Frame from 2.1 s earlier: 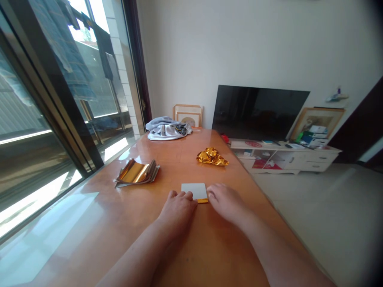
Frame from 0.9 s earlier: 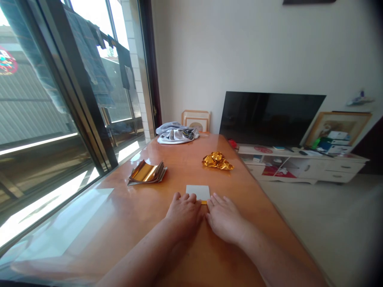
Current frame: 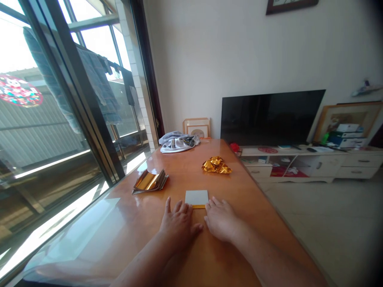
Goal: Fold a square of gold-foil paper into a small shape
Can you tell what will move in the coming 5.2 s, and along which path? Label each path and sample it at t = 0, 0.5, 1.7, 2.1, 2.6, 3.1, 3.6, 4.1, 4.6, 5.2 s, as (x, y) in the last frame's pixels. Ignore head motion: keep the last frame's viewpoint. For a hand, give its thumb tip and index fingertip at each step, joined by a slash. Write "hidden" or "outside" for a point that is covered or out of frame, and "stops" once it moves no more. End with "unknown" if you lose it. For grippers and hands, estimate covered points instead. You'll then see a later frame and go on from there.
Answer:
gold-foil paper square with white back: (196, 199) (197, 198) (196, 199) (196, 198) (197, 198) (198, 196) (204, 181) (200, 204) (198, 210) (199, 210)
left hand: (203, 224)/(195, 210) (200, 219)/(197, 207) (197, 221)/(193, 210) (198, 219)/(194, 215) (192, 203)/(189, 207) (191, 204)/(192, 205) (194, 188)/(188, 186) (189, 202)/(192, 193) (186, 201)/(192, 194) (188, 203)/(197, 198)
right hand: (205, 218)/(207, 204) (208, 212)/(209, 206) (207, 216)/(205, 206) (212, 194)/(211, 198) (204, 199)/(200, 191) (201, 195)/(199, 191) (206, 189)/(209, 186) (209, 186)/(211, 188) (210, 205)/(210, 198) (210, 206)/(211, 201)

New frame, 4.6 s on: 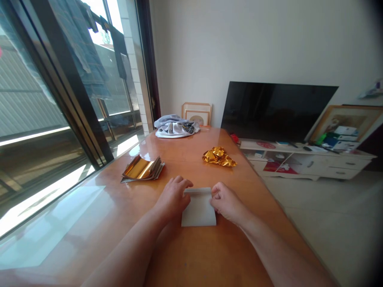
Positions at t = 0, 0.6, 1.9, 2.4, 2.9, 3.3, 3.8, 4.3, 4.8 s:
gold-foil paper square with white back: (199, 207) (200, 208) (196, 210) (200, 202) (200, 200) stops
left hand: (185, 196)/(193, 188) (188, 199)/(198, 193) (189, 207)/(198, 203) (196, 193)/(191, 206) (193, 200)/(195, 197) (192, 198)/(192, 200) (194, 201)/(193, 204) stops
right hand: (212, 202)/(212, 193) (213, 203)/(214, 197) (213, 220)/(212, 219) (211, 200)/(217, 209) (213, 198)/(217, 205) (214, 197)/(215, 202) (216, 199)/(220, 208) (212, 197)/(215, 201) (213, 198)/(214, 203)

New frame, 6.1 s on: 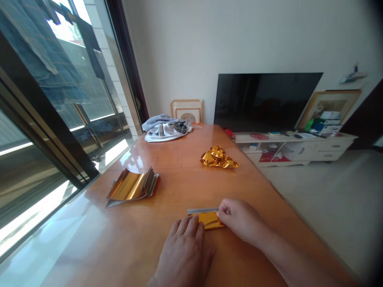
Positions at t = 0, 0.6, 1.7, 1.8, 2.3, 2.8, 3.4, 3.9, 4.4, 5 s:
left hand: (211, 246)/(206, 228) (213, 246)/(207, 224) (212, 252)/(207, 224) (213, 252)/(207, 224) (202, 232)/(207, 224) (195, 234)/(206, 232) (193, 238)/(209, 232) (194, 244)/(207, 237) (195, 244)/(204, 246) (194, 243)/(208, 238)
right hand: (221, 214)/(223, 219) (221, 214)/(224, 219) (220, 237)/(211, 220) (220, 238)/(211, 219) (217, 241)/(211, 224) (217, 244)/(206, 229) (218, 249)/(205, 228) (211, 264)/(207, 229) (227, 262)/(222, 228) (209, 234)/(199, 224)

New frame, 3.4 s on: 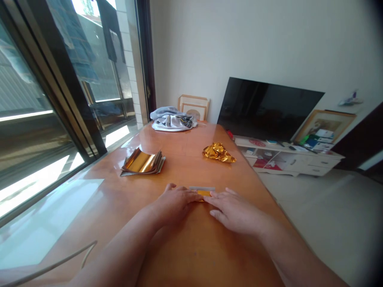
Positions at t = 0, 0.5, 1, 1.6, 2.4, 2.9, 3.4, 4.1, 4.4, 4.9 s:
left hand: (194, 202)/(206, 201) (193, 208)/(203, 205) (195, 207)/(201, 210) (194, 207)/(205, 206) (199, 193)/(195, 196) (195, 198)/(195, 195) (186, 198)/(190, 191) (192, 193)/(188, 197) (190, 195)/(190, 188) (188, 193)/(191, 188)
right hand: (212, 212)/(202, 199) (206, 221)/(204, 201) (218, 222)/(216, 202) (206, 203)/(198, 197) (207, 202)/(199, 197) (207, 203)/(200, 198) (207, 203)/(200, 198) (208, 196)/(203, 199) (210, 196)/(205, 187) (213, 193)/(209, 182)

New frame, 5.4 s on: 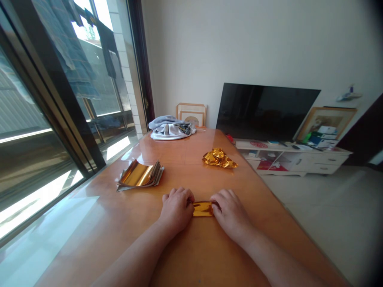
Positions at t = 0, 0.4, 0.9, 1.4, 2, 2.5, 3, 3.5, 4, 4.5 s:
left hand: (189, 204)/(192, 203) (189, 204)/(192, 199) (189, 204)/(194, 210) (188, 211)/(196, 211) (195, 215)/(195, 221) (196, 223)/(201, 224) (191, 216)/(197, 220) (191, 217)/(196, 221) (192, 215)/(195, 221) (198, 215)/(195, 220)
right hand: (216, 205)/(212, 206) (216, 205)/(210, 201) (206, 216)/(204, 215) (207, 213)/(205, 216) (215, 213)/(216, 218) (210, 224)/(210, 226) (210, 223)/(207, 225) (210, 219)/(210, 223) (209, 215)/(212, 221) (210, 214)/(217, 224)

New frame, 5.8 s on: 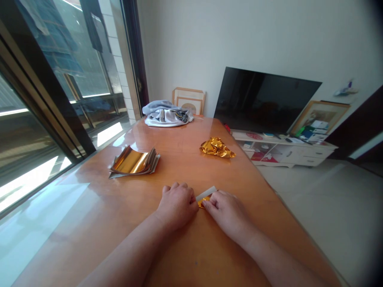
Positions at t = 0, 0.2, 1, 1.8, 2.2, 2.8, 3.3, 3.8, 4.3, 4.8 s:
left hand: (195, 202)/(192, 206) (194, 202)/(192, 204) (196, 202)/(205, 202) (198, 203)/(204, 202) (197, 203)/(204, 203) (203, 205)/(203, 201) (197, 202)/(203, 201) (200, 202)/(203, 201) (200, 203)/(204, 202) (197, 204)/(205, 201)
right hand: (206, 202)/(215, 209) (206, 202)/(215, 206) (211, 202)/(214, 204) (215, 218)/(205, 211) (224, 223)/(213, 214) (223, 223)/(213, 215) (223, 223)/(212, 214) (224, 221)/(213, 217) (215, 197)/(208, 189) (214, 196)/(213, 194)

